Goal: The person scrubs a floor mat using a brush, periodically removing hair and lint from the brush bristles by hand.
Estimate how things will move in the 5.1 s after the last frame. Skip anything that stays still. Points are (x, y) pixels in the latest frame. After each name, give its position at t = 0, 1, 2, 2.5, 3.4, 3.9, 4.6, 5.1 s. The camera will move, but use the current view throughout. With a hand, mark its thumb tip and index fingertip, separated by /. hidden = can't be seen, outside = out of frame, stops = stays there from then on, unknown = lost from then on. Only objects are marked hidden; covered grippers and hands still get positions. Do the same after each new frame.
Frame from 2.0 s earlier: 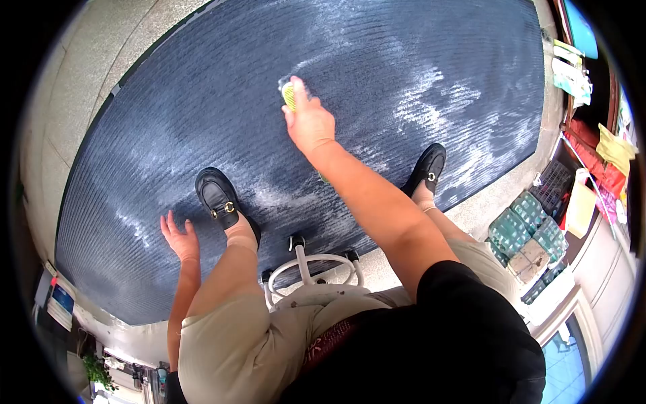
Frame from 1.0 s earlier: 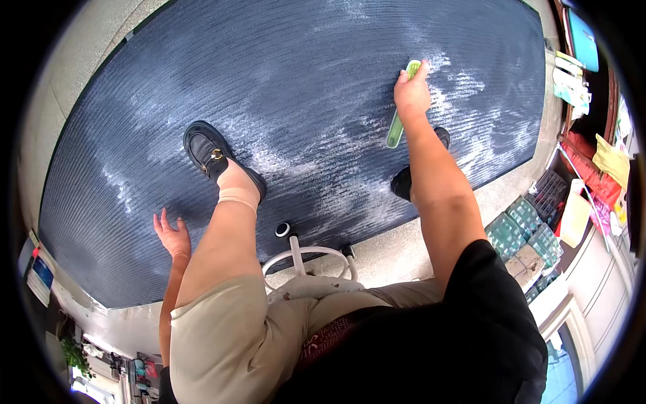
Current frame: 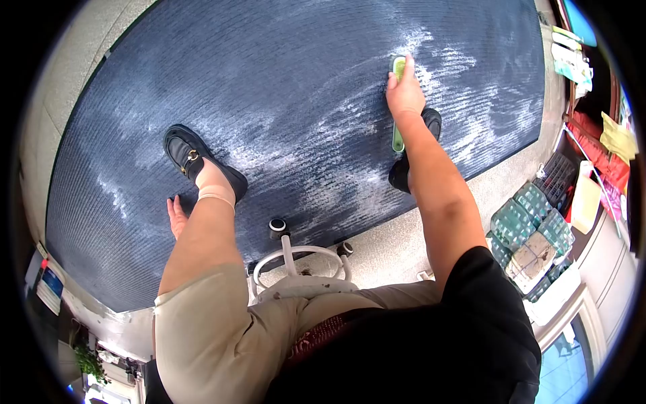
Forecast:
green long-handled scrub brush: (399, 102) (391, 84) (372, 76) (358, 57) (301, 56) (292, 42) (296, 8) (261, 7)
left hand: (226, 159)/(210, 155) (202, 198)/(174, 197) (202, 202)/(177, 202) (202, 196)/(176, 201) unknown
right hand: (390, 75)/(407, 56) (373, 68)/(376, 45) (358, 59)/(359, 32) (339, 49)/(336, 23) (283, 37)/(295, 10) (285, 19)/outside (254, 17)/outside (242, 2)/outside

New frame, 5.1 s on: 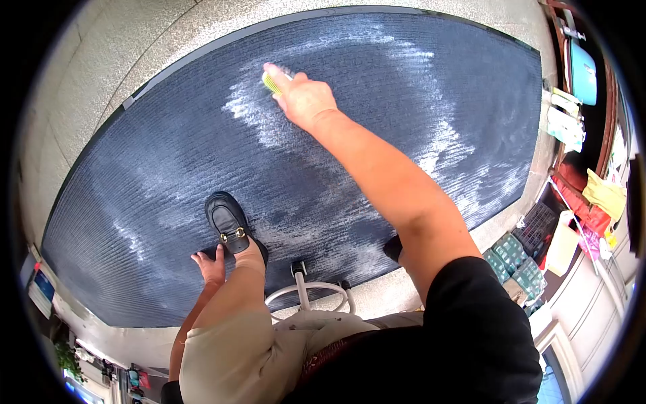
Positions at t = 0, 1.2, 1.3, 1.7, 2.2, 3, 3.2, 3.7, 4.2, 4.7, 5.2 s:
green long-handled scrub brush: (299, 105) (211, 97) (273, 69) (217, 114) (289, 101) (252, 178) (321, 178) (311, 274) (283, 319) (256, 322) (229, 279)
left hand: (218, 244)/(195, 252) (222, 243)/(198, 255) (222, 242)/(197, 253) (218, 240)/(196, 252) (218, 244)/(197, 252) (195, 234)/(174, 243) (194, 235)/(174, 244) (194, 215)/(183, 222) (138, 253)/(144, 247) (139, 280)/(142, 273) (110, 231)/(113, 218)
right hand: (280, 94)/(276, 63) (207, 76)/(207, 46) (251, 46)/(261, 19) (197, 95)/(204, 61) (282, 68)/(313, 45) (233, 173)/(220, 147) (314, 149)/(336, 127) (295, 257)/(313, 237) (281, 312)/(294, 297) (246, 313)/(261, 296) (218, 268)/(223, 248)

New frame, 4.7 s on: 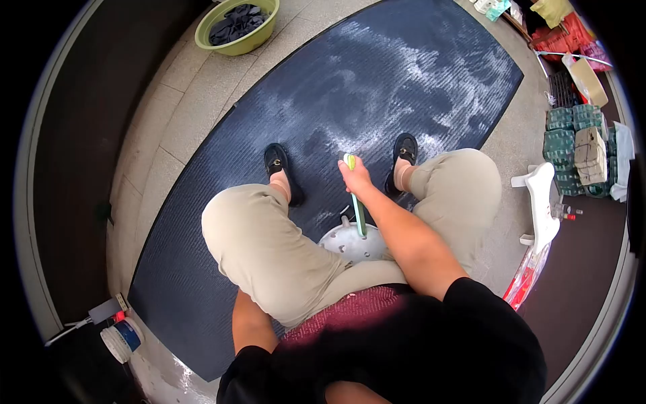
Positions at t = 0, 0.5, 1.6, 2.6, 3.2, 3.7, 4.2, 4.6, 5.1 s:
green long-handled scrub brush: (356, 195) (326, 173) (334, 109) (307, 103) (297, 99) (275, 97) (245, 118) (238, 128) (302, 74)
left hand: (244, 243)/(248, 243) (228, 164)/(230, 161) (226, 193)/(228, 191) (219, 180)/(204, 177) (225, 166)/(207, 174) stops
right hand: (339, 162)/(350, 159) (315, 167)/(316, 150) (328, 91)/(333, 80) (295, 92)/(297, 79) (288, 85)/(292, 71) (264, 90)/(262, 77) (237, 118)/(229, 111) (231, 127)/(225, 116) (290, 63)/(290, 50)

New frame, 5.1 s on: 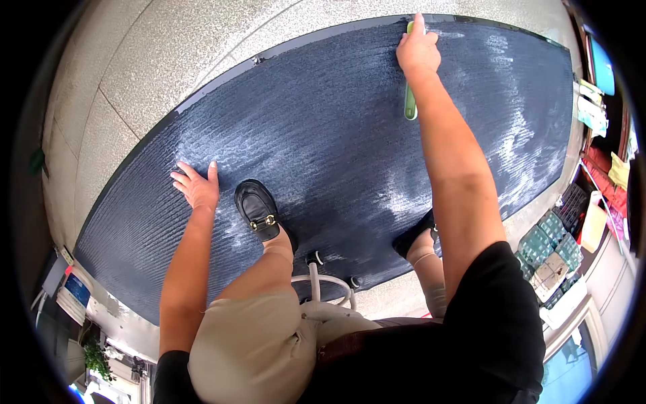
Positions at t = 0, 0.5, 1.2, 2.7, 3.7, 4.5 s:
green long-handled scrub brush: (411, 70) (420, 82) (378, 127) (415, 150) (402, 194) (372, 256)
right hand: (404, 34)/(420, 14) (423, 48)/(441, 34) (362, 112)/(362, 83) (413, 119)/(431, 109) (391, 161)/(407, 136) (386, 198)/(337, 190)

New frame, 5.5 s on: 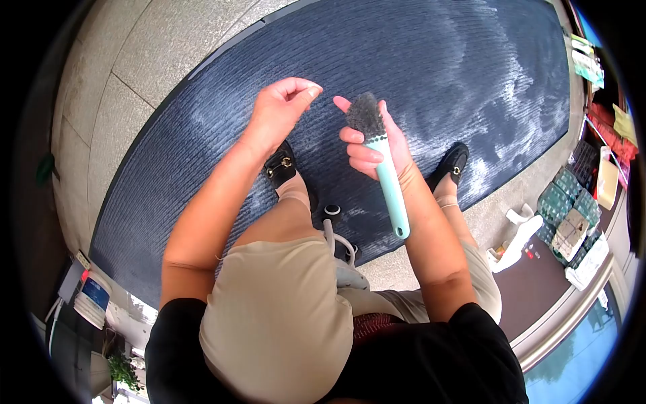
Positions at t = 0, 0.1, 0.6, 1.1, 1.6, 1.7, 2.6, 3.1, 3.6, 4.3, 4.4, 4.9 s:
green long-handled scrub brush: (384, 165) (381, 165) (373, 164) (386, 163) (393, 178) (387, 180) (401, 239) (386, 240) (377, 219) (396, 182) (419, 167) (416, 164)
left hand: (315, 87)/(318, 89) (339, 108)/(341, 106) (314, 93)/(320, 97) (232, 79)/(238, 82) (168, 52)/(186, 52) (122, 87)/(117, 81) (138, 107)/(181, 85) (155, 208)/(166, 213) (245, 118)/(246, 124) (300, 52)/(298, 54) (282, 64)/(281, 67) (301, 79)/(297, 76)
right hand: (382, 101)/(337, 100) (378, 101)/(338, 104) (369, 102)/(334, 105) (384, 105)/(353, 109) (388, 131)/(368, 137) (381, 134)/(361, 141) (406, 200)/(385, 202) (406, 216)/(392, 222) (378, 203)/(400, 192) (391, 169)/(406, 149) (414, 155)/(428, 138) (410, 153)/(421, 134)

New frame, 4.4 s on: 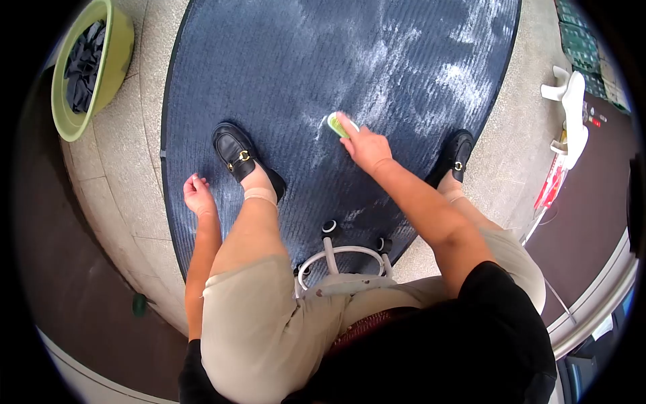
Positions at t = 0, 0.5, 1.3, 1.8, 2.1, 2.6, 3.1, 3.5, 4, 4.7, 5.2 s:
green long-handled scrub brush: (361, 145) (355, 146) (333, 131) (317, 109) (337, 39) (361, 43) (368, 62) (361, 160) (358, 172) (391, 115) (397, 130)
left hand: (194, 173)/(198, 173) (211, 171)/(209, 169) (224, 177)/(200, 169) (227, 177)/(200, 170) unknown
right hand: (347, 138)/(346, 110) (341, 140)/(335, 114) (321, 102)/(323, 75) (302, 99)/(303, 69) (309, 60)/(306, 38) (338, 39)/(342, 16) (348, 56)/(354, 32) (349, 143)/(359, 114) (346, 150)/(362, 123) (381, 94)/(405, 77) (391, 102)/(417, 91)

